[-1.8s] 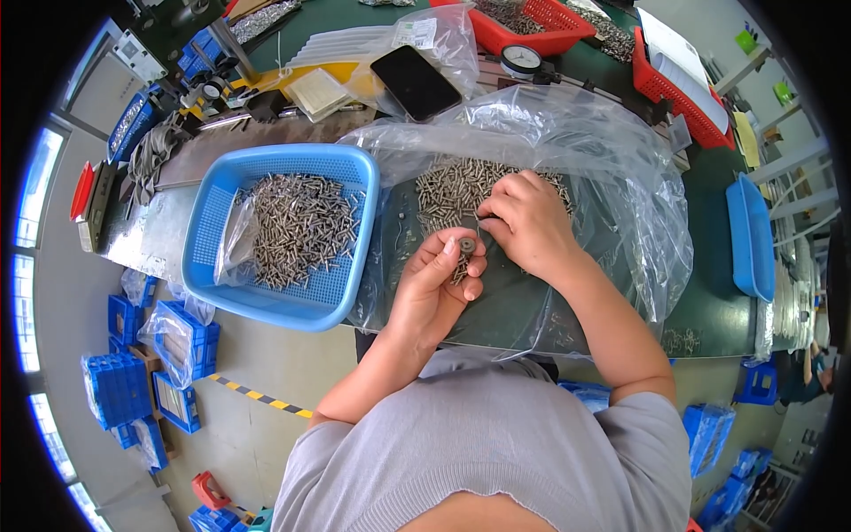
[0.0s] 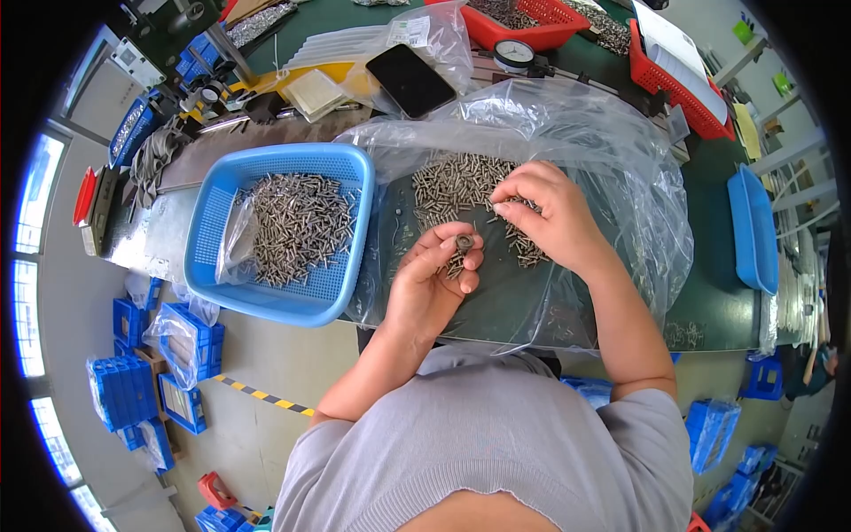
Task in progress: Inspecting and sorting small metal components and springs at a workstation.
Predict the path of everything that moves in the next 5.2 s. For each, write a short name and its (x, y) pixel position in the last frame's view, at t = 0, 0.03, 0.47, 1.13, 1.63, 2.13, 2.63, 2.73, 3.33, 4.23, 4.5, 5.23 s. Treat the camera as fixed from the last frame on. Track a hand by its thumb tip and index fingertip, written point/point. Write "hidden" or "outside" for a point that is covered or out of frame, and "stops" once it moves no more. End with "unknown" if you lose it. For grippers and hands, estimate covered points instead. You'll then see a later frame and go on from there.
small round metal ring gauge: (463, 243) (463, 243) (461, 242) (469, 247) (465, 243) (447, 226) (287, 194) (295, 197) (347, 215) (472, 247) (468, 245) (480, 252)
handful of small metal pins: (455, 265) (455, 265) (453, 264) (459, 273) (458, 265) (443, 251) (294, 221) hidden hidden hidden hidden hidden
left hand: (446, 239)/(466, 228) (447, 240)/(466, 227) (445, 237)/(467, 227) (452, 237)/(469, 236) (449, 235)/(470, 232) (420, 212)/(451, 216) (258, 187)/(296, 181) (287, 184)/(296, 181) (324, 208)/(340, 200) (456, 241)/(474, 233) (450, 241)/(469, 234) (463, 246)/(478, 241)
right hand: (502, 220)/(501, 209) (508, 214)/(505, 202) (496, 222)/(501, 215) (478, 244)/(484, 239) (479, 258)/(481, 239) (495, 208)/(496, 199) (488, 225)/(489, 216) (485, 225)/(486, 218) (525, 185)/(526, 180) (510, 220)/(511, 204) (507, 225)/(510, 214) (492, 246)/(489, 243)

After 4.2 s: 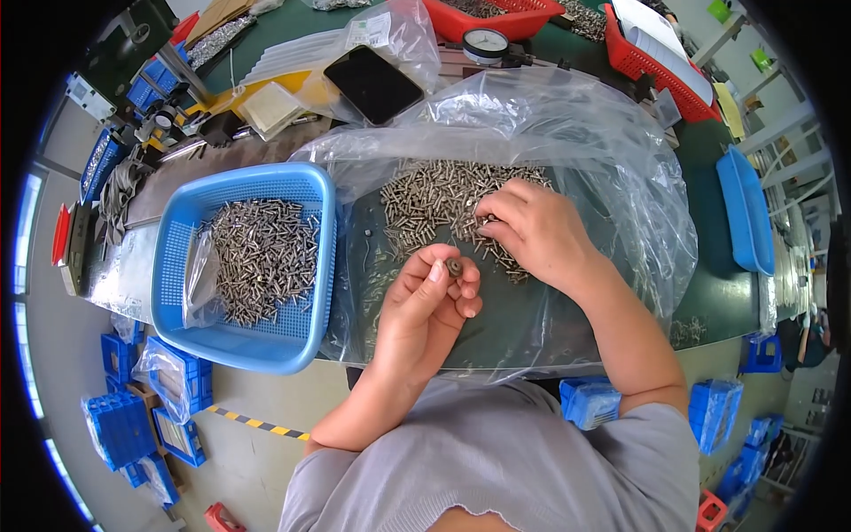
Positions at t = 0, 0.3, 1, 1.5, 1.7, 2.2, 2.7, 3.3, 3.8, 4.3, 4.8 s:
small round metal ring gauge: (453, 267) (448, 266) (463, 273) (460, 277) (460, 281) (436, 263) (437, 267) (456, 274) (461, 283) (443, 269) (447, 268)
left hand: (435, 262)/(455, 252) (428, 264)/(449, 253) (443, 268)/(460, 260) (443, 269)/(460, 264) (441, 271)/(463, 269) (418, 265)/(440, 249) (414, 267)/(439, 252) (438, 269)/(455, 261) (445, 276)/(457, 279) (421, 265)/(446, 255) (424, 262)/(448, 249)
right hand: (494, 230)/(493, 212) (491, 236)/(493, 224) (476, 265)/(473, 263) (470, 279)/(470, 269) (467, 294)/(466, 271) (482, 243)/(483, 235) (485, 252)/(482, 243) (463, 271)/(469, 266) (461, 295)/(470, 275) (471, 253)/(477, 246) (483, 261)/(476, 249)

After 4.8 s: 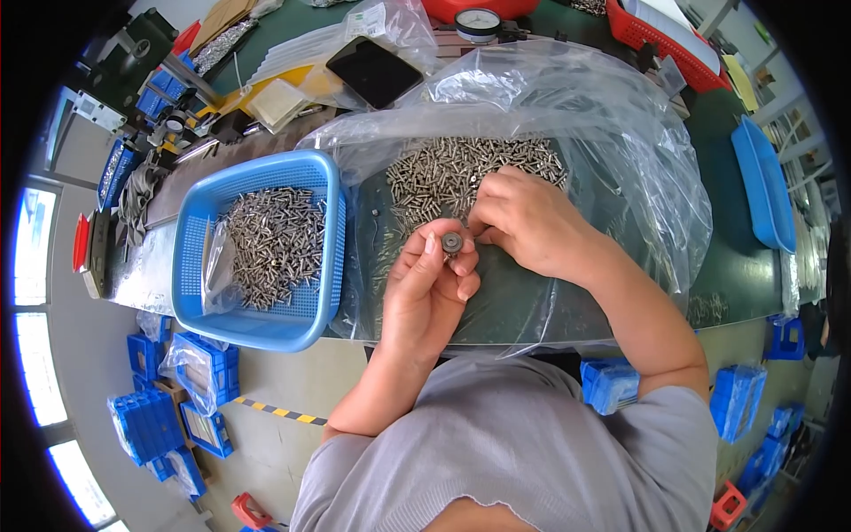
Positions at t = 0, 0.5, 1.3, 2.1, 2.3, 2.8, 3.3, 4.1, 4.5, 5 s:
left hand: (429, 237)/(452, 223) (437, 241)/(454, 235) (435, 237)/(461, 227) (430, 239)/(451, 225) (440, 239)/(456, 229) (448, 249)/(465, 241) (426, 236)/(452, 224) (441, 240)/(458, 230) (443, 240)/(461, 237) (435, 236)/(462, 227)
right hand: (492, 236)/(484, 224) (474, 236)/(483, 235) (477, 244)/(479, 231) (483, 220)/(487, 218) (476, 232)/(480, 233) (470, 247)/(479, 231) (488, 222)/(490, 211) (476, 229)/(480, 228) (471, 251)/(472, 238) (481, 250)/(483, 235)

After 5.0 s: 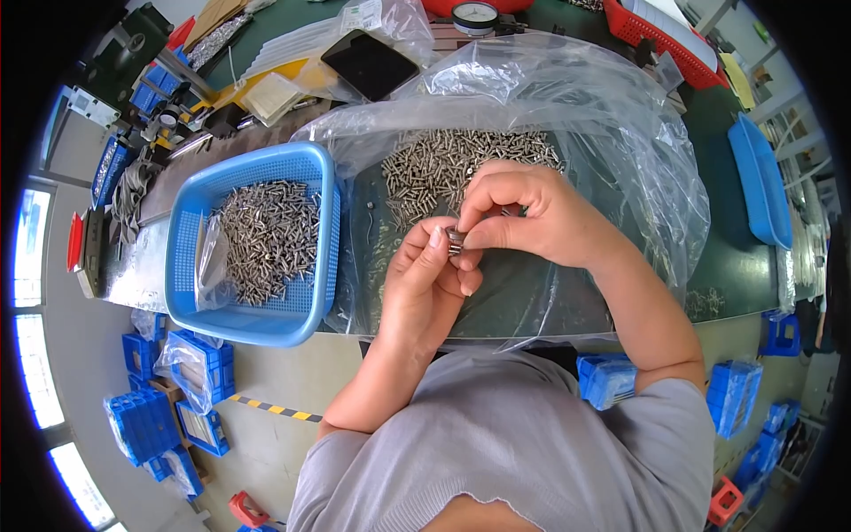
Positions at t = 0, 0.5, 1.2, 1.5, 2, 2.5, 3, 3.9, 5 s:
right hand: (478, 243)/(479, 227) (491, 227)/(490, 215) (471, 239)/(463, 231) (471, 242)/(466, 234) (468, 234)/(470, 226) (472, 234)/(471, 217) (503, 224)/(497, 212) (469, 227)/(474, 221) (470, 240)/(464, 226)

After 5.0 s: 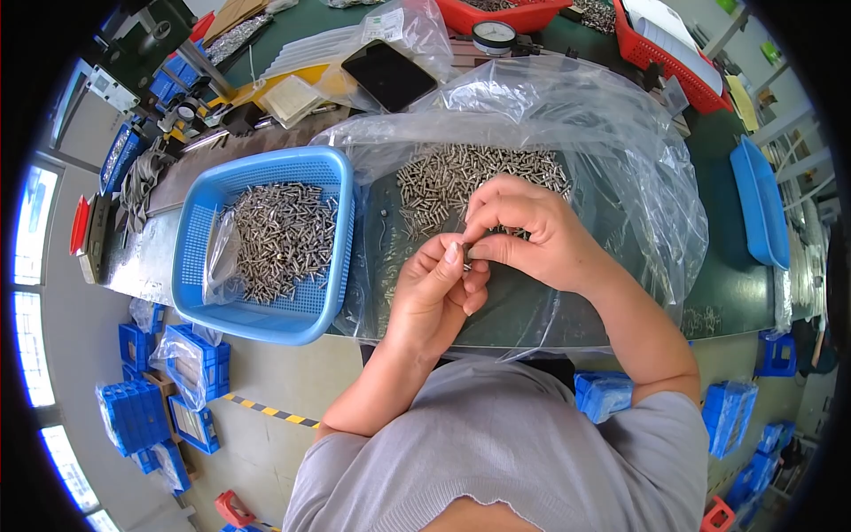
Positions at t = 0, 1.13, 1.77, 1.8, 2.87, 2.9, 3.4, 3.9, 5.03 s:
small round metal ring gauge: (467, 253) (464, 241) (472, 247) (472, 248) (455, 239) (455, 239) (454, 241) (462, 244) (468, 254)
left hand: (450, 246)/(469, 244) (447, 247)/(463, 225) (452, 247)/(468, 234) (452, 248)/(469, 234) (436, 240)/(457, 225) (436, 240)/(457, 224) (434, 242)/(458, 226) (441, 241)/(462, 230) (454, 244)/(474, 242)
right hand: (480, 252)/(475, 238) (500, 230)/(501, 221) (484, 238)/(489, 239) (484, 239)/(489, 239) (499, 215)/(498, 204) (501, 215)/(500, 204) (488, 226)/(491, 217) (488, 226)/(483, 223) (483, 259)/(483, 241)

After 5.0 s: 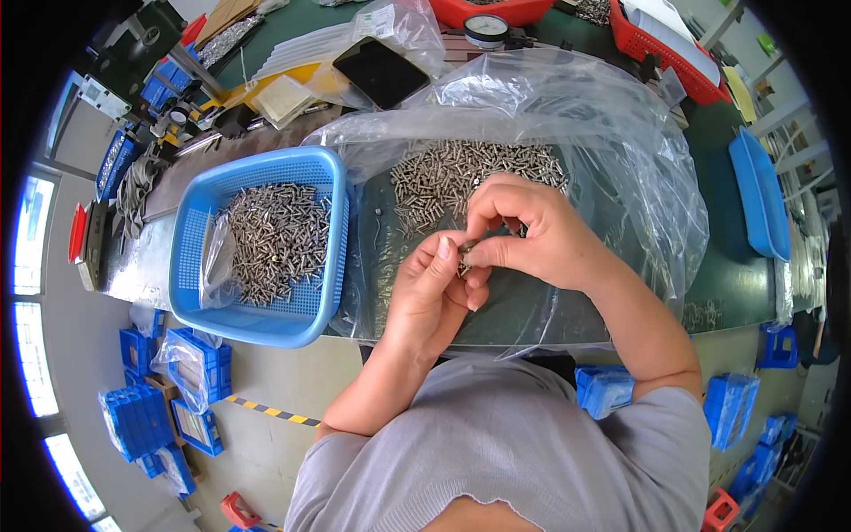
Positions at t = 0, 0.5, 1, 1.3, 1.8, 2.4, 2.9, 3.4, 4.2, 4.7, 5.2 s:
small round metal ring gauge: (464, 251) (456, 242) (456, 241) (455, 241) (460, 242) (459, 243) (453, 245) (454, 246) (411, 246) (447, 252) (462, 253)
small bunch of metal pins: (463, 267) (454, 259) (454, 260) (453, 260) (457, 260) (456, 261) (450, 261) (451, 262) (422, 260) (444, 268) (458, 268)
left hand: (450, 242)/(470, 240) (436, 240)/(460, 225) (434, 239)/(455, 227) (434, 239)/(458, 226) (439, 239)/(460, 228) (441, 240)/(461, 232) (433, 243)/(452, 230) (433, 245)/(448, 234) (385, 242)/(411, 227) (421, 248)/(443, 239) (442, 248)/(457, 239)
right hand: (479, 257)/(479, 238) (533, 255)/(528, 228) (519, 210)/(522, 189) (545, 249)/(548, 224) (540, 187)/(539, 177) (502, 185)/(507, 176) (505, 217)/(501, 197) (495, 221)/(491, 207) (481, 242)/(479, 230) (487, 230)/(489, 224) (475, 251)/(480, 243)

